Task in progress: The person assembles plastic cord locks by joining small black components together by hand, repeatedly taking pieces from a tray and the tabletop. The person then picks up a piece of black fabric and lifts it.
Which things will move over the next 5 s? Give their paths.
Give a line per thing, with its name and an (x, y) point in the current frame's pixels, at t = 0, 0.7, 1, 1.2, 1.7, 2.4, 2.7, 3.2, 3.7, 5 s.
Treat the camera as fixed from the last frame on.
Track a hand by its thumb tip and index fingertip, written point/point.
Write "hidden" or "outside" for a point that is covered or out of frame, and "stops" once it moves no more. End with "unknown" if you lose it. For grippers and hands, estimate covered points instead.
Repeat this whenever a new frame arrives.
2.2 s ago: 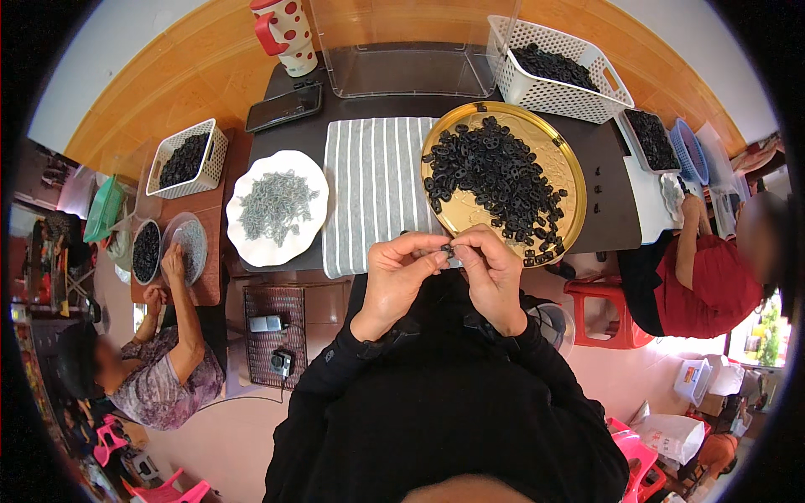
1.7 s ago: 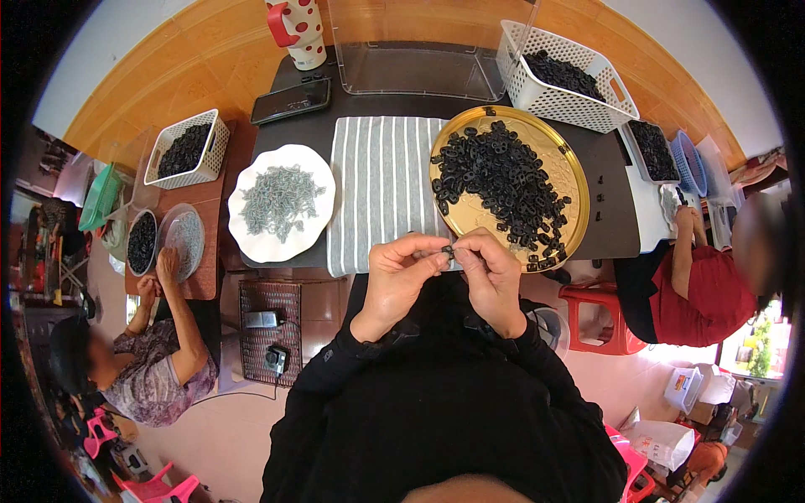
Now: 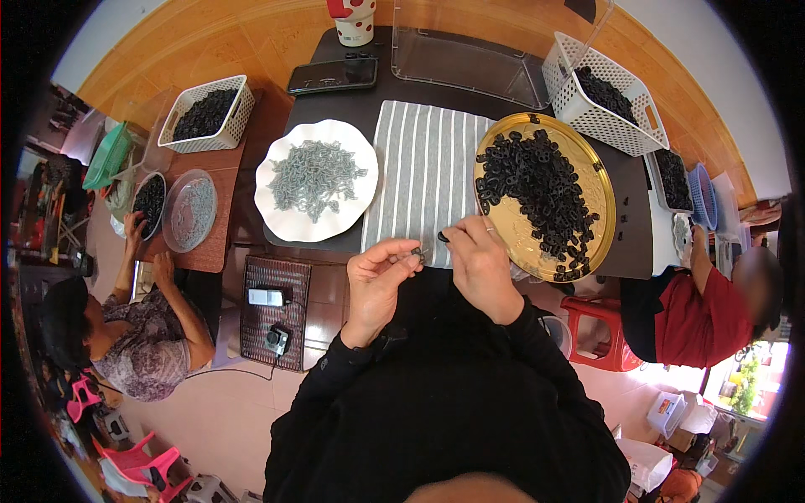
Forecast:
small black cord lock plunger: (416, 251) (420, 255) (421, 252) (434, 256) (447, 255) (446, 256) (447, 255) (452, 259) (457, 264) hidden
black oval cord lock housing: (443, 236) (454, 246) (458, 250) (464, 249) (463, 248) (459, 250) (454, 252) (456, 254) (462, 261) (475, 289)
left hand: (414, 258)/(416, 241) (416, 261)/(419, 244) (418, 257)/(421, 241) (431, 264)/(435, 246) (445, 265)/(449, 244) (444, 265)/(448, 245) (446, 265)/(449, 244) (447, 266)/(449, 238) (449, 271)/(455, 245) (470, 295)/(476, 276)
right hand: (455, 246)/(450, 232) (458, 256)/(453, 243) (470, 261)/(468, 258) (471, 251)/(471, 250) (471, 250)/(471, 246) (466, 254)/(467, 250) (462, 257)/(463, 255) (454, 274)/(463, 250) (461, 277)/(464, 254) (478, 294)/(485, 281)

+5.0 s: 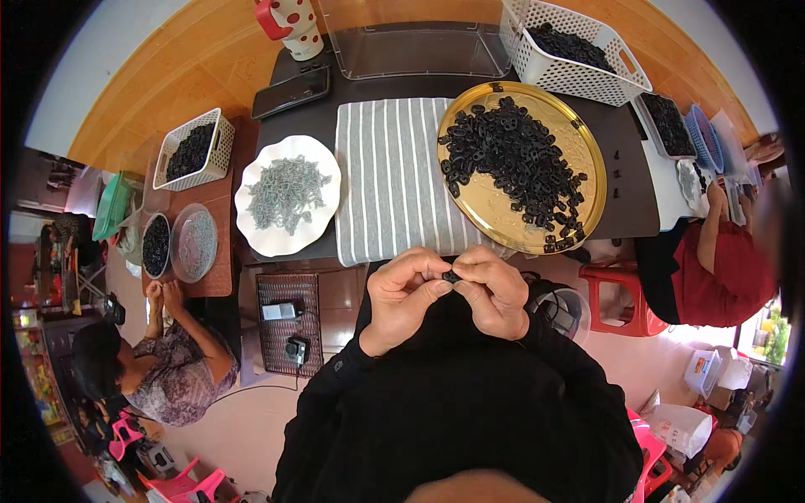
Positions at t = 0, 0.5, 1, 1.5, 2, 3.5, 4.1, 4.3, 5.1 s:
left hand: (448, 284)/(448, 264) (430, 263)/(431, 237) (432, 263)/(438, 253) (436, 263)/(441, 255) (441, 282)/(448, 273) (429, 218)/(433, 200) (456, 231)/(461, 228) (452, 233)/(456, 227) (455, 245)/(460, 235)
right hand: (456, 282)/(457, 268) (601, 88)/(596, 71) (518, 171)/(511, 152) (515, 208)/(511, 198) (509, 221)/(507, 214) (500, 211)/(494, 193) (521, 227)/(526, 223) (559, 237)/(560, 232) (545, 233)/(544, 220)

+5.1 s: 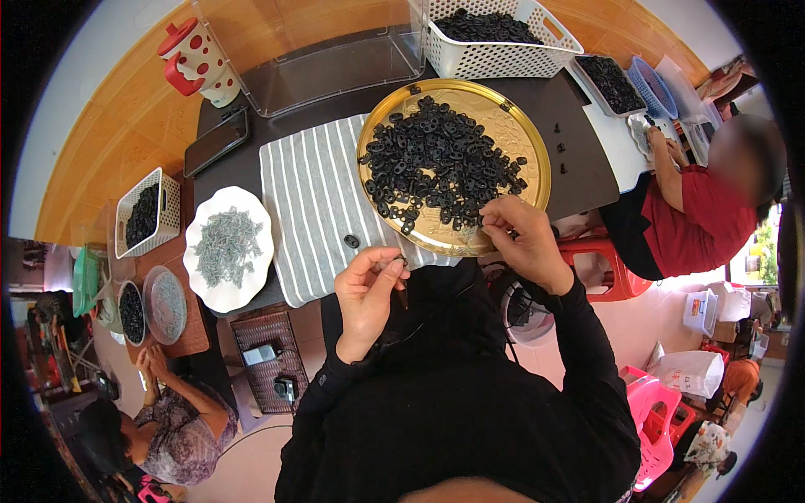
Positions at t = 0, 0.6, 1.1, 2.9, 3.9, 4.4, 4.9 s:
small black cord lock plunger: (402, 260) (405, 258) (410, 253) (341, 270) (369, 266) stops
black oval cord lock housing: (352, 240) (352, 240) (352, 240) hidden (369, 256) (368, 260) (363, 264)
left hand: (398, 263)/(400, 251) (399, 259)/(402, 246) (405, 259)/(407, 239) (339, 275)/(336, 258) (364, 270)/(362, 256) (361, 271)/(359, 256) (364, 274)/(356, 252)
right hand: (491, 228)/(486, 215) (486, 239)/(480, 228) (424, 249)/(420, 247) (368, 246)/(358, 239) (386, 253)/(381, 244) (384, 257)/(377, 250) (375, 278)/(366, 253)

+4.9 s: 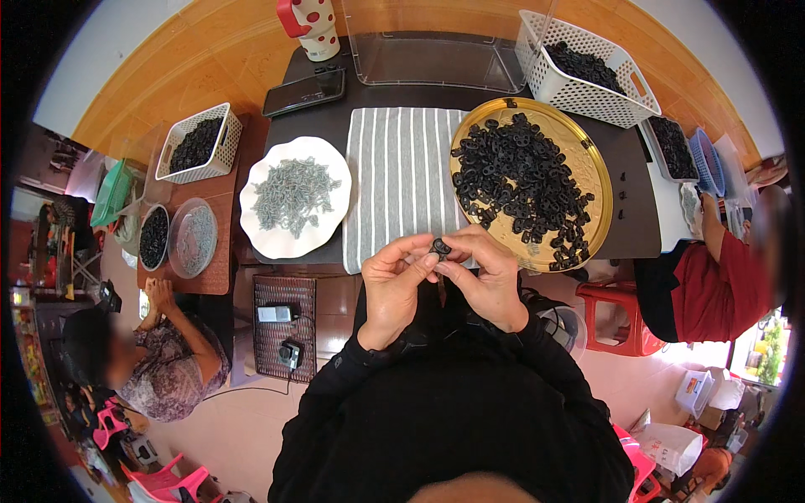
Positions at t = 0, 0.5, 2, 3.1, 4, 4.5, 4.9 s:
left hand: (432, 258)/(430, 235) (435, 263)/(437, 240) (440, 256)/(443, 245) (415, 242)/(425, 232) (440, 253)/(444, 236) (440, 254)/(442, 233) (446, 260)/(450, 237)
right hand: (441, 265)/(443, 238) (448, 267)/(446, 243) (454, 262)/(451, 242) (439, 254)/(434, 242) (452, 248)/(449, 242) (455, 249)/(448, 242) (461, 256)/(456, 248)

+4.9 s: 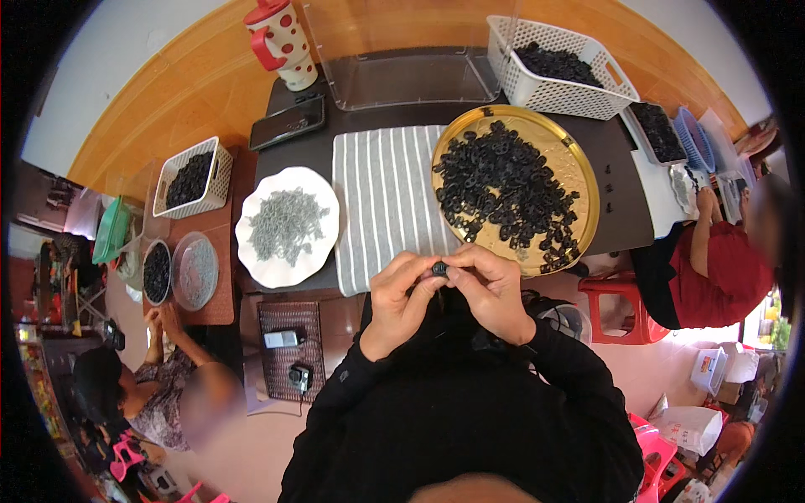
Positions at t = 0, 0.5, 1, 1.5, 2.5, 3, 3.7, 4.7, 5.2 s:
small black cord lock plunger: hidden hidden hidden hidden hidden (533, 260) (533, 255) (465, 276) (448, 279)
left hand: (435, 276)/(437, 254) (436, 270)/(436, 246) (435, 264)/(437, 249) (430, 265)/(431, 250) (488, 263)/(495, 253) (484, 274)/(490, 264) (487, 257)/(490, 258) (400, 244)/(412, 226) (399, 248)/(406, 236)
right hand: (449, 270)/(443, 264) (569, 122)/(561, 112) (503, 218)/(497, 206) (504, 222)/(505, 217) (543, 259)/(537, 252) (534, 273)/(531, 255) (536, 256)/(530, 249) (473, 278)/(468, 264) (453, 280)/(448, 268)

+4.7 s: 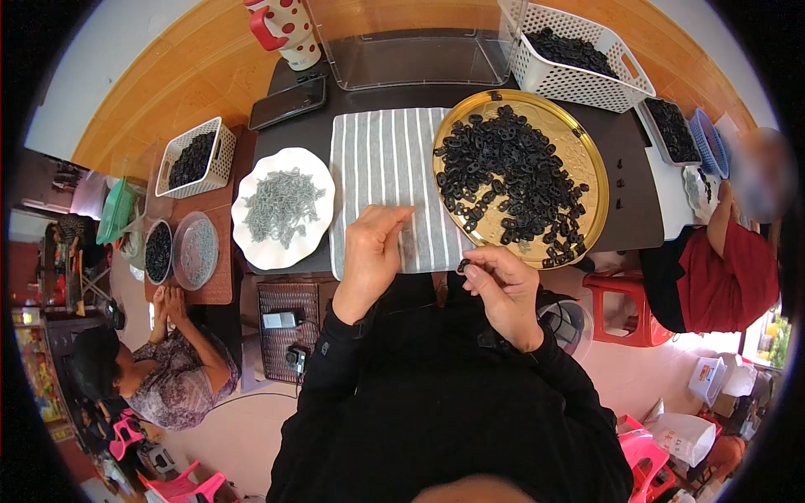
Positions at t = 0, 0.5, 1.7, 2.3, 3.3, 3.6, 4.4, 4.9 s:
small black cord lock plunger: (463, 265) (445, 267) hidden hidden (438, 245) (442, 247) (432, 247) (439, 250)
left hand: (397, 228)/(410, 211) (396, 232)/(404, 220) (401, 227)/(399, 224) (416, 241)/(419, 238) (426, 247)/(430, 244) (434, 249)/(437, 246) (428, 251)/(431, 244) (429, 251)/(427, 231)
right hand: (470, 268)/(466, 253) (450, 269)/(445, 256) (428, 245)/(424, 234) (433, 244)/(431, 235) (441, 250)/(445, 235) (449, 248)/(449, 239) (444, 260)/(443, 248) (486, 230)/(475, 218)

